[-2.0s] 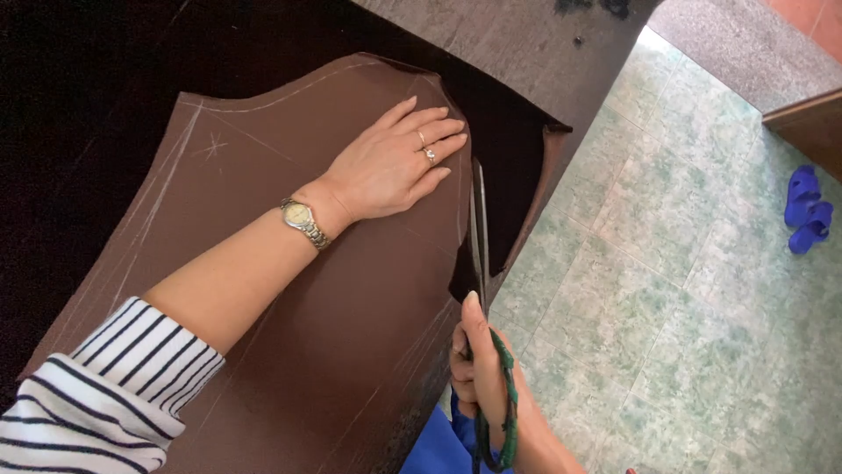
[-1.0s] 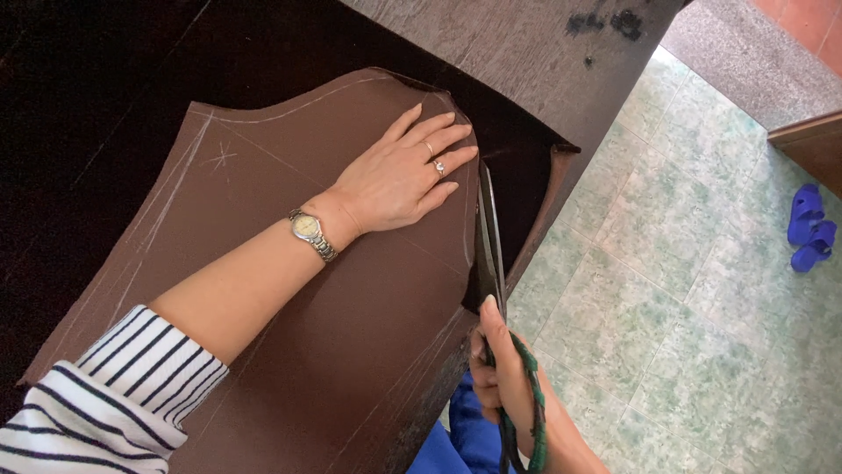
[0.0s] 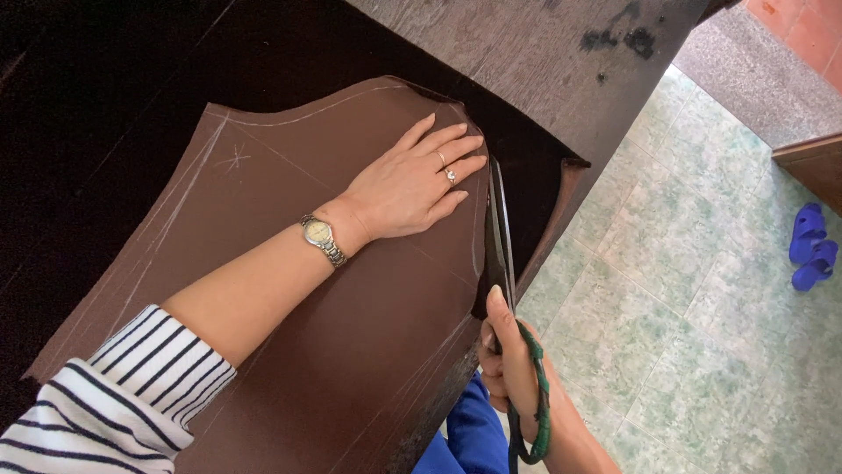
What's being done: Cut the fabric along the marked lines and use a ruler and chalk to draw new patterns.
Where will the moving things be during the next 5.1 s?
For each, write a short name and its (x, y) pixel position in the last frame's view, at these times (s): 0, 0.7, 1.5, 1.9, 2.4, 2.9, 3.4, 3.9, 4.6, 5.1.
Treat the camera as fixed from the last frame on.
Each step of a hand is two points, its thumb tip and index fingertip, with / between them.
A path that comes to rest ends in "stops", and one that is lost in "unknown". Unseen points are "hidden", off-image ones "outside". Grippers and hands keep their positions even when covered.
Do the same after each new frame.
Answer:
large tailor's scissors with green-wrapped handle: (507, 300) (511, 301) (519, 293) (521, 294) (531, 296) (530, 280) (538, 281) (543, 262) (551, 259) (558, 249)
left hand: (465, 197)/(482, 159) (470, 194)/(487, 157) (466, 194)/(483, 158) (466, 194)/(480, 159) (467, 196)/(484, 156) (465, 194)/(484, 153) (465, 192)/(484, 150) (466, 193)/(480, 145) (468, 190)/(479, 144) (463, 178)/(478, 137)
right hand: (492, 288)/(495, 345) (500, 286)/(489, 340) (499, 283)/(488, 335) (500, 285)/(493, 339) (513, 289)/(539, 347) (508, 269)/(532, 326) (522, 267)/(519, 330) (526, 253)/(529, 314) (534, 253)/(532, 303) (541, 251)/(546, 290)

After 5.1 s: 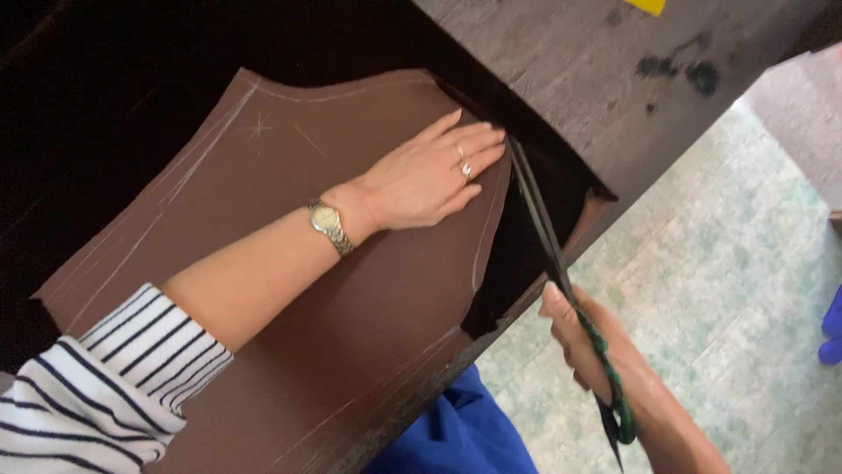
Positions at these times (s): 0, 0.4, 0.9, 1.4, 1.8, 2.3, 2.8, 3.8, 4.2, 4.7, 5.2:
large tailor's scissors with green-wrapped handle: (562, 280) (562, 289) (560, 276) (561, 265) (567, 266) (566, 249) (575, 240) (584, 210) (583, 203) (593, 176) (587, 168)
left hand: (479, 188)/(503, 149) (472, 173)/(488, 137) (469, 160)/(496, 127) (467, 159)/(498, 139) (466, 161)/(492, 137) (464, 160)/(489, 124) (464, 156)/(486, 126) (462, 152)/(481, 120) (461, 151)/(480, 118) (460, 138)/(472, 101) (454, 137)/(464, 90)
right hand: (543, 279)/(541, 319) (545, 288)/(547, 331) (546, 280)/(543, 324) (545, 271)/(557, 319) (547, 271)/(581, 320) (545, 251)/(568, 293) (550, 239)/(576, 283) (559, 210)/(547, 215) (560, 212)/(573, 205) (574, 183)/(569, 194) (566, 182)/(604, 203)

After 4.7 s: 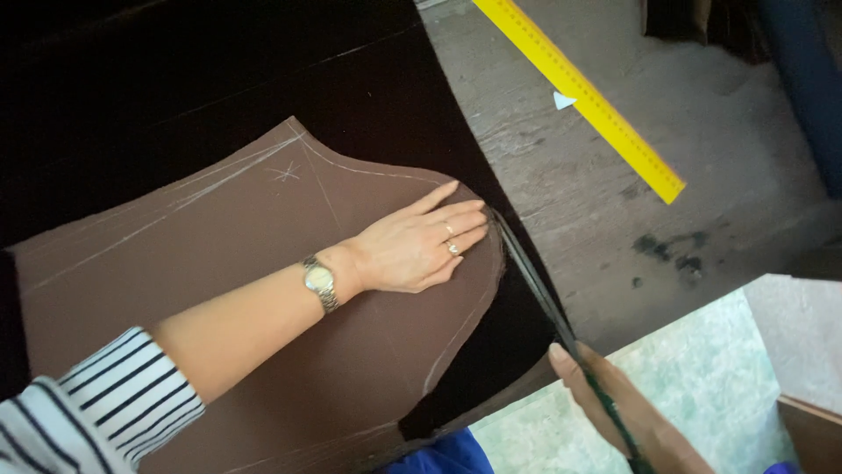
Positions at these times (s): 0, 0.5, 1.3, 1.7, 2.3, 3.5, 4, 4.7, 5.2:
large tailor's scissors with green-wrapped handle: (567, 337) (564, 330) (573, 312) (571, 306) (578, 293) (581, 265) (587, 252) (586, 231) (574, 217)
left hand: (463, 259)/(484, 231) (458, 255)/(482, 218) (456, 251)/(478, 216) (456, 252)/(479, 215) (455, 249)/(473, 214) (453, 243)/(469, 214) stops
right hand: (547, 343)/(543, 338) (542, 335)/(568, 368) (560, 320)/(544, 327) (558, 313)/(576, 342) (567, 297)/(569, 320) (568, 274)/(599, 305) (578, 265)/(609, 288) (583, 246)/(607, 260) (569, 231)/(584, 238)

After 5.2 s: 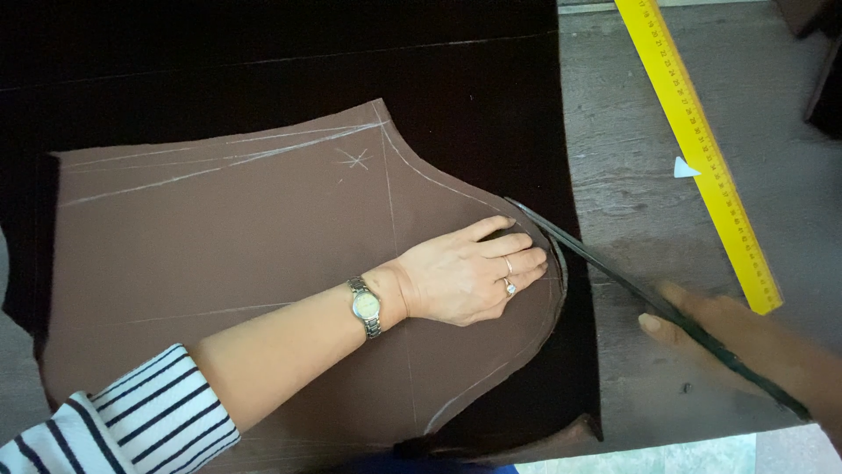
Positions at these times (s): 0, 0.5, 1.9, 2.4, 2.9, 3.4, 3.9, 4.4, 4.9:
large tailor's scissors with green-wrapped handle: (654, 303) (653, 300) (658, 307) (650, 299) (652, 301) (656, 297) (646, 275) (649, 274) (630, 259)
right hand: (644, 319)/(655, 327) (645, 319)/(658, 333) (651, 323)/(663, 351) (642, 314)/(646, 293) (640, 315)/(646, 295) (641, 315)/(668, 332) (631, 293)/(666, 319) (633, 295)/(665, 315) (609, 275)/(651, 297)

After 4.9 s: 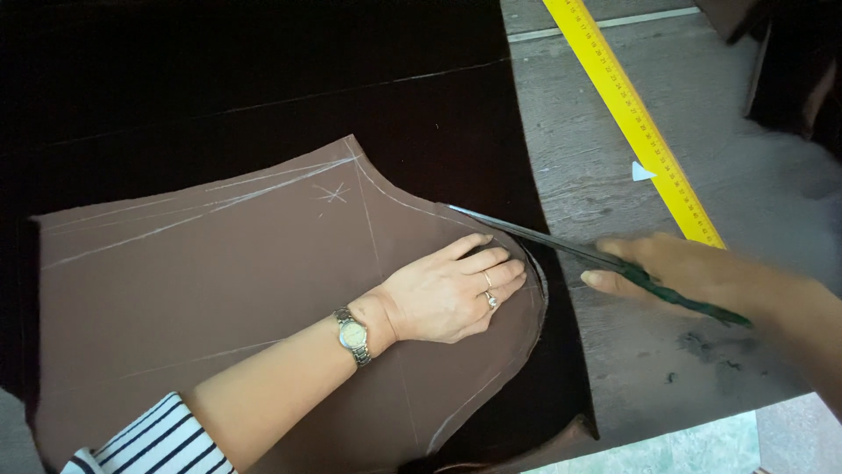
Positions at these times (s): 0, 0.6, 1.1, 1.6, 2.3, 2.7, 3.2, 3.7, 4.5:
large tailor's scissors with green-wrapped handle: (603, 259) (580, 255) (570, 256) (561, 253) (546, 263) (533, 266) (525, 273) (511, 281) (473, 284)
left hand: (499, 307)/(523, 278) (497, 307)/(522, 277) (496, 312)/(521, 279) (495, 307)/(519, 279) (354, 212)/(368, 172) (350, 205)/(360, 169) (344, 199)/(356, 169) (343, 198)/(353, 163) (340, 200)/(350, 166)
right hand: (584, 277)/(626, 293) (567, 272)/(604, 292) (557, 276)/(593, 292) (541, 272)/(588, 287) (523, 281)/(557, 310) (516, 283)/(557, 307) (504, 285)/(540, 315) (487, 286)/(520, 292) (448, 283)/(475, 334)

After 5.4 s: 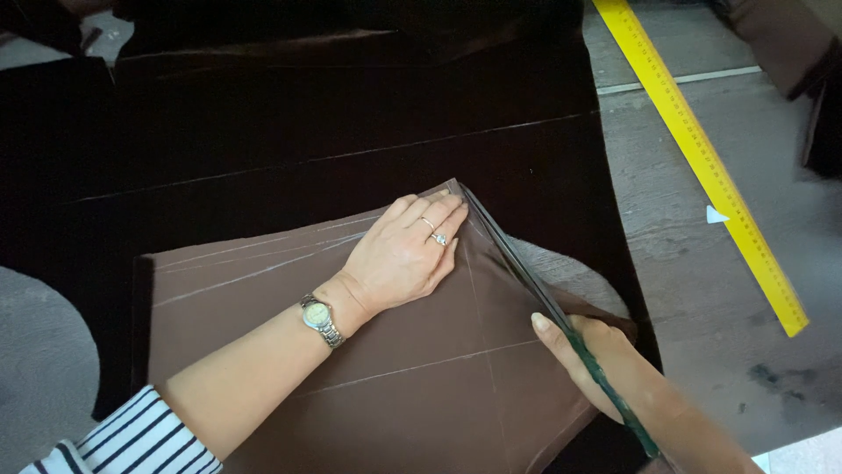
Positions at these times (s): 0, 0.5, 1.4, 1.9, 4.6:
large tailor's scissors with green-wrapped handle: (559, 317) (554, 314) (693, 316) (791, 281) (622, 199)
left hand: (457, 240)/(467, 207) (459, 241)/(469, 207) (470, 247)/(480, 220) (597, 312)/(589, 273) (500, 250)/(481, 219)
right hand: (536, 313)/(547, 348) (529, 308)/(530, 335) (681, 327)/(717, 374) (789, 307)/(797, 329) (640, 183)/(650, 235)

